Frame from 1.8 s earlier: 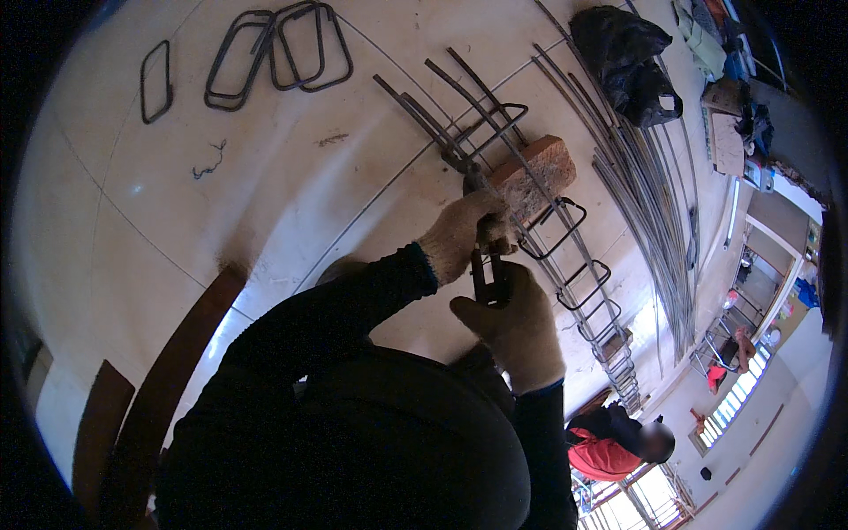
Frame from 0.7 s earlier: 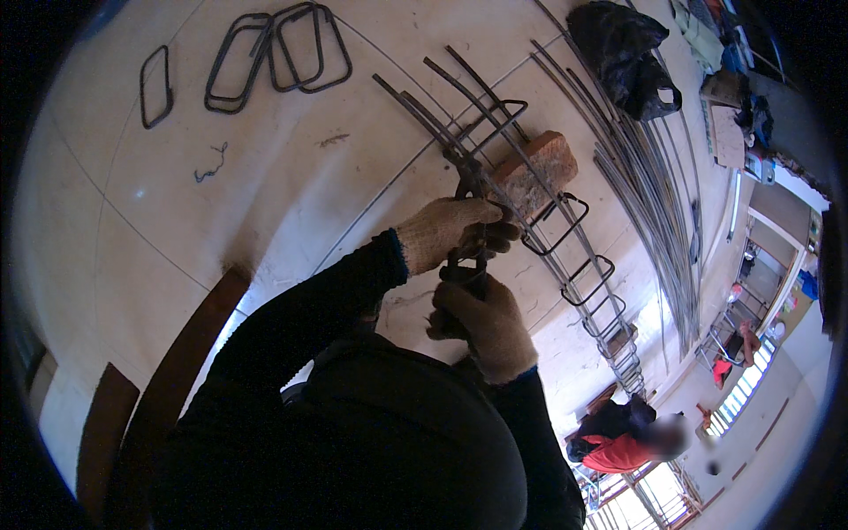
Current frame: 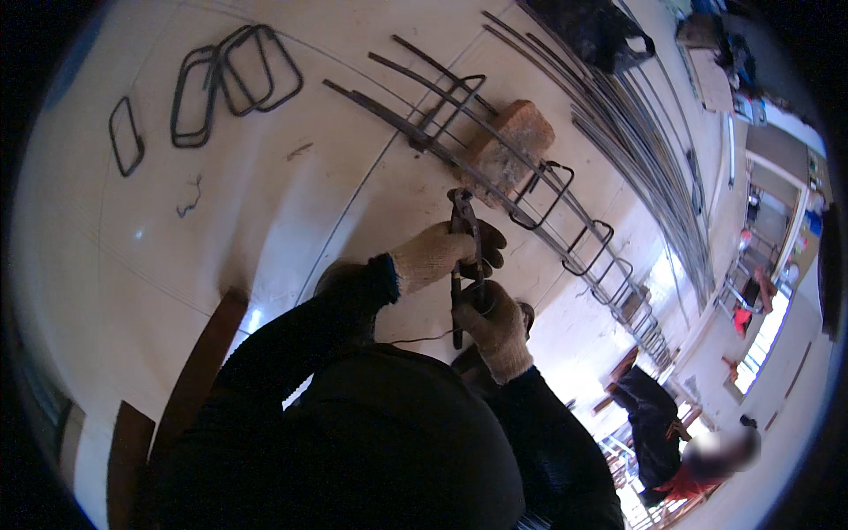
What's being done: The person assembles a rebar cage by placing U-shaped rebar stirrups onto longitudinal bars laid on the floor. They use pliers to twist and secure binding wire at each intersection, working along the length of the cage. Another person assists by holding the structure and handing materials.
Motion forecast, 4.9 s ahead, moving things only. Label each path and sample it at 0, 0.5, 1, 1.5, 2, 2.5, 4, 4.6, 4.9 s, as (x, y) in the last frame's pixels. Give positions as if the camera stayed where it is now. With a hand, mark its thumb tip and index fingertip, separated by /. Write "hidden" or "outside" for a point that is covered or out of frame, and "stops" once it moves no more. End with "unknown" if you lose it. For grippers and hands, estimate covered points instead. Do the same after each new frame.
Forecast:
black steel pincer pliers: (466, 258) (520, 283) (453, 235) (434, 247) (412, 249) (394, 235) (413, 251) stops
thin piece of binding wire: (427, 338) (467, 378) (425, 375) (444, 270) (441, 303) (479, 319) (530, 341) (558, 307) (535, 297)
left hand: (475, 249)/(489, 243) (531, 292)/(540, 296) (508, 268)/(516, 240) (452, 252)/(461, 215) (402, 272)/(396, 264) (386, 236)/(367, 221) (550, 311)/(538, 311) (530, 301)/(513, 305) (506, 276)/(491, 287)
right hand: (451, 311)/(469, 296) (523, 356)/(528, 356) (462, 322)/(466, 318) (445, 324)/(452, 318) (473, 355)/(476, 350) (495, 365)/(496, 359) (603, 311)/(589, 285) (592, 325)/(584, 300) (565, 321)/(562, 308)

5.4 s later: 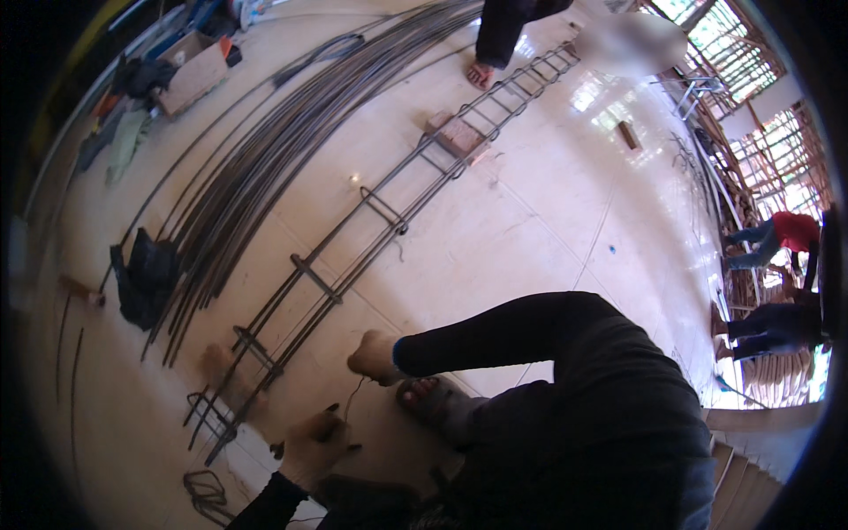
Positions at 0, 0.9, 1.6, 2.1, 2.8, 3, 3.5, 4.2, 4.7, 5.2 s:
thin piece of binding wire: (350, 400) (371, 395) (374, 389) (375, 390) (348, 334) (350, 360) (352, 383) (324, 406) (380, 366) (386, 360)
left hand: (341, 431)/(337, 431) (274, 406)/(260, 388) (200, 415)/(199, 394) (200, 409)/(195, 396) (196, 410)/(180, 397) (231, 377)/(206, 355) (263, 346)/(242, 323) (315, 409)/(312, 394) (291, 395)/(296, 384) (304, 395)/(299, 377)
right hand: (364, 380)/(363, 370) (351, 351)/(352, 361) (353, 356)/(359, 365) (352, 362)/(359, 369) (356, 344)/(365, 346) (358, 370)/(367, 366) (359, 391)/(366, 387) (335, 407)/(329, 411) (325, 403)/(324, 406) (325, 401)/(329, 404)

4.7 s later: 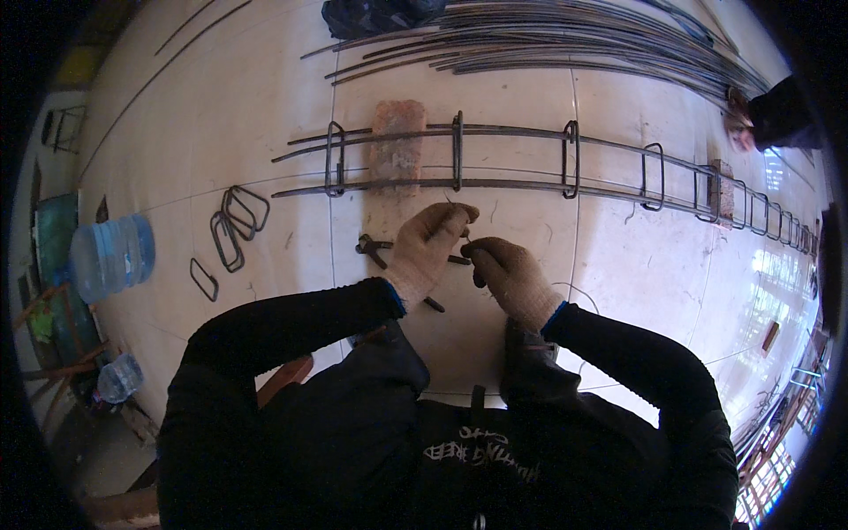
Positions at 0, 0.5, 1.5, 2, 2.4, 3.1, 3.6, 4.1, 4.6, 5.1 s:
thin piece of binding wire: (563, 284) (573, 285) (479, 279) (480, 253) (495, 277) (471, 279) (444, 271) (415, 293) (438, 278) (410, 230)
left hand: (462, 221)/(471, 215) (476, 234)/(483, 214) (466, 233)/(474, 218) (482, 217)/(483, 221) (477, 197)/(480, 203) (469, 201)/(476, 207) (454, 206)/(458, 213) (448, 201)/(449, 199) (453, 201)/(452, 207) (449, 177)/(448, 173)
right hand: (479, 258)/(469, 256) (485, 257)/(475, 259) (533, 293)/(540, 287) (472, 257)/(476, 279) (463, 233)/(466, 242) (467, 171)/(466, 160) (468, 167)/(469, 162) (460, 165)/(462, 163) (464, 162)/(468, 161) (462, 203)/(457, 202)

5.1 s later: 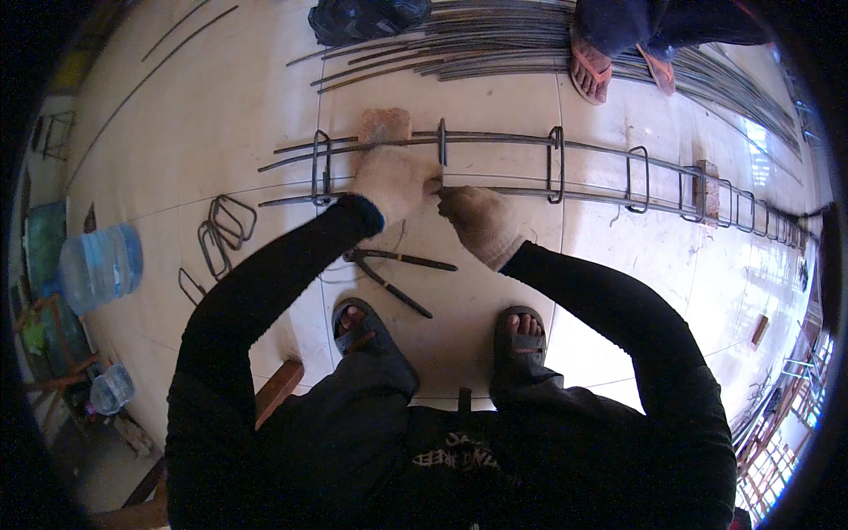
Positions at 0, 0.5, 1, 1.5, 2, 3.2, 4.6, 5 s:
thin piece of binding wire: (398, 238) (369, 220) (366, 220) (346, 229) (355, 209) (372, 193) (407, 237) (402, 198)
left hand: (435, 185)/(433, 180) (430, 175)/(426, 171) (426, 168)/(421, 166) (428, 165)/(429, 158) (421, 234)/(419, 222) (417, 218)/(421, 220) (447, 285)/(457, 311) (424, 274)/(425, 263)
right hand: (448, 211)/(443, 209) (443, 215)/(443, 211) (443, 195)/(448, 190) (442, 197)/(444, 198) (431, 198)/(434, 196) (451, 195)/(452, 192) (443, 195)/(444, 194) (442, 198)/(443, 199)

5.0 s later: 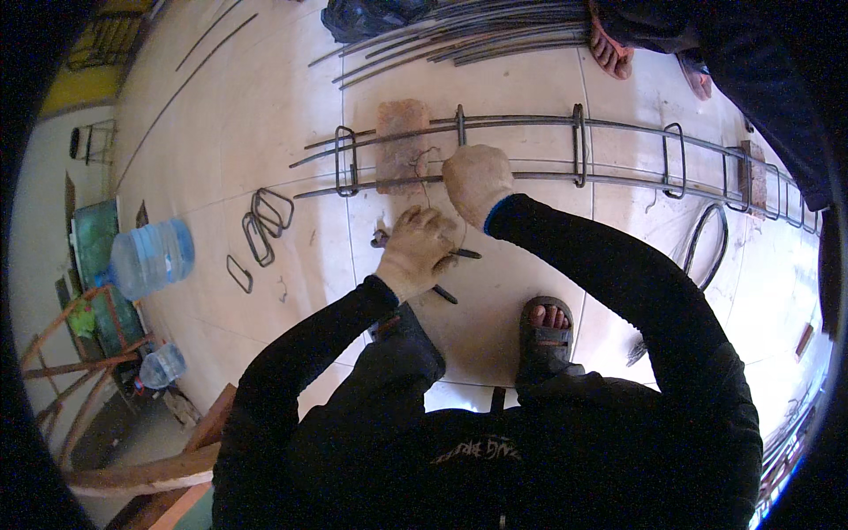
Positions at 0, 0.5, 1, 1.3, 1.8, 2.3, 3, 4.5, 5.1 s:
thin piece of binding wire: (424, 185) (471, 270) (465, 285) (471, 197) (446, 295) (435, 294) (426, 297) (421, 280) (520, 266)
left hand: (448, 260)/(450, 248) (482, 342)/(478, 346) (483, 221)/(484, 212) (469, 189)/(479, 198) (465, 190)/(467, 193) (472, 187)/(472, 191) (461, 202)/(459, 195) (446, 199)/(440, 213) (463, 210)/(476, 212)
right hand: (463, 184)/(465, 184) (463, 184)/(465, 183) (459, 179)/(465, 169) (484, 183)/(485, 161) (495, 171)/(480, 170) (479, 183)/(473, 175) (470, 188)/(475, 179) (457, 184)/(469, 189) (472, 219)/(467, 217)

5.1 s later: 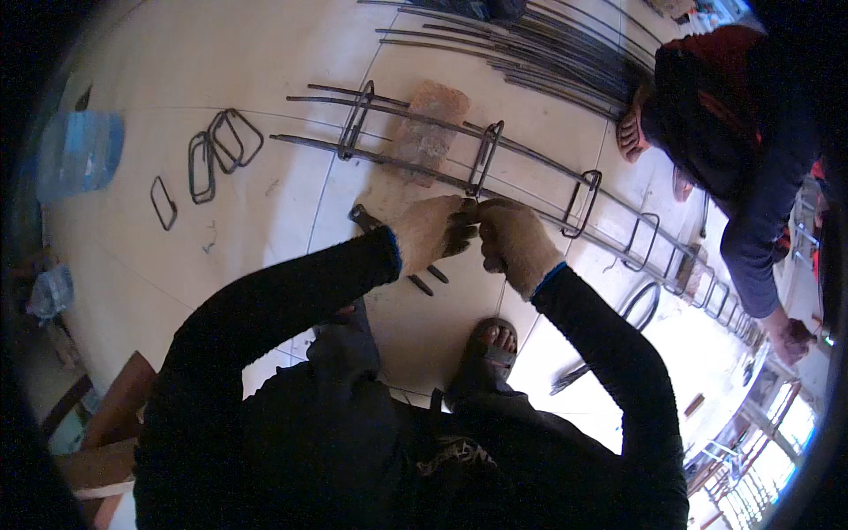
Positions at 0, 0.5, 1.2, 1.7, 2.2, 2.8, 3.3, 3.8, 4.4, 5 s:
black steel pincer pliers: (392, 241) (392, 241) (392, 241) (392, 241) (392, 241) (395, 241) (420, 257) (468, 265) (482, 244) (472, 245)
thin piece of binding wire: (504, 286) (524, 294) (452, 207) (445, 274) (408, 277) (460, 264) (482, 275) (467, 272) (469, 283) (464, 211)
left hand: (465, 216)/(471, 221) (468, 188)/(460, 203) (475, 178)/(453, 177) (436, 201)/(432, 214) (472, 187)/(453, 195) (449, 174)/(450, 198) (476, 208)/(458, 209) (478, 216)/(463, 210) (466, 211)/(453, 198) (468, 218)/(456, 202)
right hand: (476, 228)/(466, 223) (496, 210)/(482, 200) (445, 235)/(446, 227) (480, 204)/(479, 194) (464, 203)/(458, 203) (396, 251)/(400, 239) (455, 290)/(448, 280) (475, 307)/(465, 295) (495, 290)/(482, 270) (473, 285)/(469, 269)

